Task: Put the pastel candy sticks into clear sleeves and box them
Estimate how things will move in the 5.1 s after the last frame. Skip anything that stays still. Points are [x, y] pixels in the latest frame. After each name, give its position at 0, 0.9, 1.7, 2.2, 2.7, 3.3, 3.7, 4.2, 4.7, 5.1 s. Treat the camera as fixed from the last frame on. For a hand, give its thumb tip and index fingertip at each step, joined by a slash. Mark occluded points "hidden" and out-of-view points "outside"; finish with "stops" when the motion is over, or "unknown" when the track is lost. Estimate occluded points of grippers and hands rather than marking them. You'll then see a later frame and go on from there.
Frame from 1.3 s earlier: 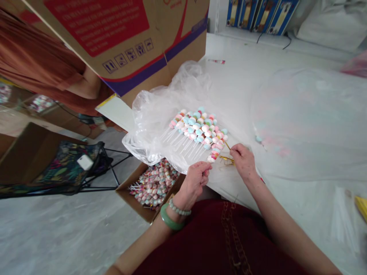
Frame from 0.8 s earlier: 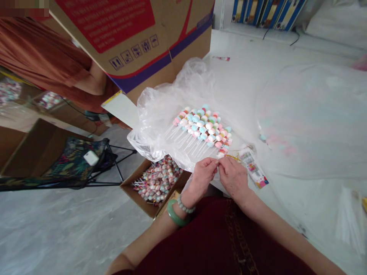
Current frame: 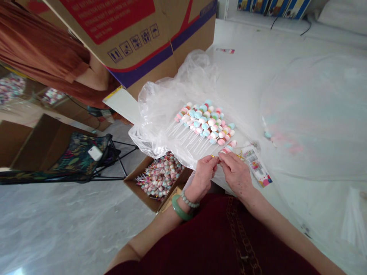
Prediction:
sleeved pastel candy stick: [229, 148] [224, 184] [210, 179] [191, 189] hidden hidden hidden hidden hidden hidden
gold twist tie: [214, 157] hidden hidden [202, 195] hidden hidden hidden hidden hidden hidden
clear printed sleeve: [256, 165] [256, 165] [256, 165] [256, 165] [255, 164] [234, 170] [200, 161] [203, 157] [215, 155] [197, 141]
pastel candy stick: hidden hidden hidden hidden hidden [227, 133] [227, 133] [227, 137] [222, 138] [225, 153]
left hand: [220, 157]/[215, 165] [221, 176]/[213, 180] [208, 157]/[219, 176] [191, 198]/[189, 196] [172, 177]/[172, 178] [241, 170]/[242, 172] [203, 152]/[201, 158] [203, 146]/[201, 151] [215, 146]/[217, 150] [194, 139]/[197, 140]
right hand: [223, 161]/[217, 157] [216, 182]/[216, 178] [217, 168]/[218, 176] [202, 188]/[205, 193] [260, 163]/[261, 166] [236, 161]/[235, 169] [211, 142]/[212, 144] [227, 157]/[226, 160] [229, 156]/[227, 159] [243, 171]/[240, 173]

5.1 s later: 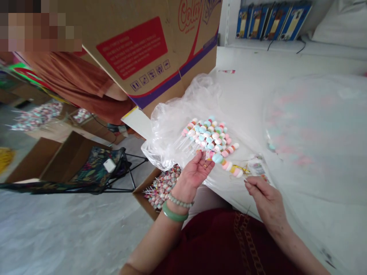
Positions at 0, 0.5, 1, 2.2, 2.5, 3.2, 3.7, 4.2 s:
clear printed sleeve: [202, 154] [202, 154] [202, 156] [210, 155] [212, 157] [216, 156] [218, 162] [218, 159]
pastel candy stick: [229, 166] [231, 166] [231, 169] [237, 170] [235, 170] [231, 171] [230, 173] [227, 170]
left hand: [200, 152]/[202, 153] [197, 151]/[199, 151] [202, 152]/[205, 153] [204, 151]/[209, 151] [211, 151]/[213, 150] [221, 158]/[222, 158] [226, 161]/[225, 166] [222, 156]/[224, 154]
right hand: [248, 184]/[245, 186] [250, 186]/[245, 183] [251, 189]/[246, 186] [257, 193]/[252, 189] [255, 191]/[251, 191] [243, 190]/[242, 195] [243, 190]/[241, 194] [238, 189]/[238, 192]

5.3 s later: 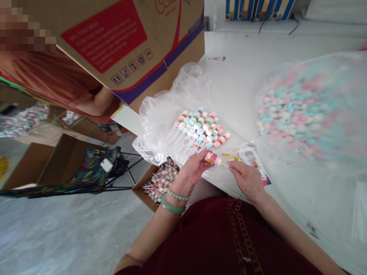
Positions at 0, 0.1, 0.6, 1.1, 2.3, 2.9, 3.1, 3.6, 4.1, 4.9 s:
clear printed sleeve: [205, 154] [206, 154] [211, 154] [212, 155] [217, 160] [211, 153] [209, 153] [223, 156] [224, 154] [238, 160]
pastel candy stick: [210, 157] [210, 156] [210, 154] [212, 155] [217, 160] [211, 153] [209, 153] [223, 156] [224, 154] [238, 160]
gold twist tie: hidden hidden hidden hidden hidden [228, 159] [229, 158] [221, 164] [221, 164] [225, 163]
left hand: [208, 149]/[211, 153] [211, 150]/[214, 154] [225, 161]/[222, 161] [223, 157]/[227, 160] [224, 171]/[225, 182] [207, 161]/[206, 168] [207, 165]/[206, 169] [220, 166]/[219, 172] [221, 162]/[219, 171] [222, 156]/[224, 159]
right hand: [231, 168]/[227, 169] [228, 168]/[225, 170] [228, 170]/[223, 160] [228, 167]/[222, 165] [225, 168]/[224, 162] [233, 164]/[231, 167] [233, 163]/[231, 166] [227, 167]/[221, 168] [224, 165]/[224, 158] [232, 158]/[234, 162]

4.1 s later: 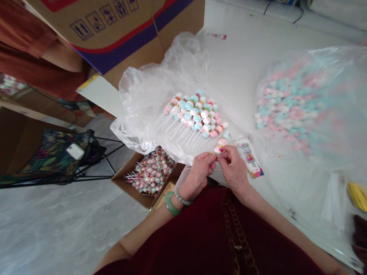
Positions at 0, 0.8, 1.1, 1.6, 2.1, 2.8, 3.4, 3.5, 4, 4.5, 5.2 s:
clear printed sleeve: [221, 144] [240, 151] [253, 157] [197, 181] hidden hidden hidden hidden hidden hidden hidden
pastel candy stick: [221, 144] [240, 151] [253, 157] [197, 181] hidden hidden hidden hidden hidden hidden hidden
gold twist tie: [218, 155] [225, 154] [229, 154] hidden hidden hidden hidden hidden hidden hidden hidden
clear printed sleeve: [249, 156] [249, 156] [249, 156] [249, 156] [246, 155] [224, 165] [191, 154] [187, 151] [190, 148] [190, 137] [205, 140]
pastel candy stick: hidden hidden hidden [218, 129] [218, 129] [218, 129] [218, 129] [218, 129] [221, 133] [224, 150] [219, 154]
left hand: [218, 154]/[215, 163] [223, 147]/[224, 151] [217, 148]/[218, 142] [195, 183]/[200, 182] unknown
right hand: [221, 157]/[221, 149] [234, 149]/[235, 154] [230, 154]/[237, 164] [204, 179]/[209, 185] [251, 155]/[253, 154] [223, 153]/[227, 159] [207, 149]/[208, 159] [207, 142]/[209, 150] [225, 146]/[223, 143] [243, 171]/[241, 169] [236, 170]/[234, 174]

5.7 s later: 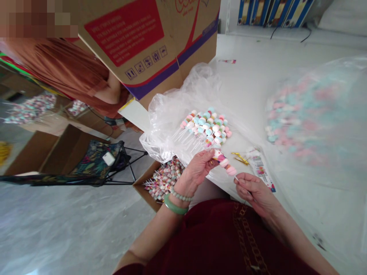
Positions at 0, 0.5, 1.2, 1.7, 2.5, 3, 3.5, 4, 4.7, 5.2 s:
clear printed sleeve: [209, 150] [209, 154] [208, 154] [212, 156] [217, 157] [217, 159] [220, 160] [220, 158] [217, 155] [215, 154]
pastel candy stick: [225, 163] [223, 164] [218, 162] [221, 162] [221, 161] [221, 162] [221, 161] [221, 157] [217, 154] [215, 154]
left hand: [216, 151]/[219, 153] [216, 152]/[220, 156] [211, 149]/[212, 150] [219, 155]/[219, 153] [221, 155]/[224, 156] [222, 155]/[220, 158] [225, 157]/[228, 163] [227, 157]/[229, 159] [236, 171]/[235, 167] unknown
right hand: [237, 181]/[235, 184] [235, 180]/[235, 182] [230, 177]/[229, 180] [233, 177]/[233, 182] [230, 176]/[229, 181] [233, 174]/[233, 179] [234, 175]/[231, 178] [232, 173]/[231, 176] [235, 172]/[227, 170] [228, 169]/[225, 171]

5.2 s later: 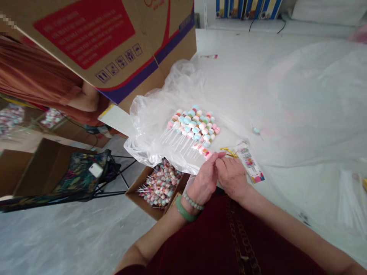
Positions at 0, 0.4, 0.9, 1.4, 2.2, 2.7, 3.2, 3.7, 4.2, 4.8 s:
clear printed sleeve: [204, 152] [205, 157] [214, 149] [209, 148] [221, 150] [223, 148] [232, 201] [225, 141] [194, 183] hidden
pastel candy stick: [204, 152] [205, 157] [214, 149] [209, 148] [221, 150] [223, 148] [232, 201] [225, 141] [194, 183] hidden
gold twist tie: hidden hidden [228, 152] [230, 152] [215, 159] [214, 158] [210, 156] [207, 153] [208, 184] hidden
right hand: [218, 165]/[215, 168] [220, 168]/[219, 167] [233, 155]/[230, 157] [237, 154]/[235, 155] [223, 166]/[215, 163] [219, 165]/[221, 163] [218, 190]/[220, 195] [213, 155]/[215, 165] [202, 181]/[206, 186] [250, 160]/[250, 162]

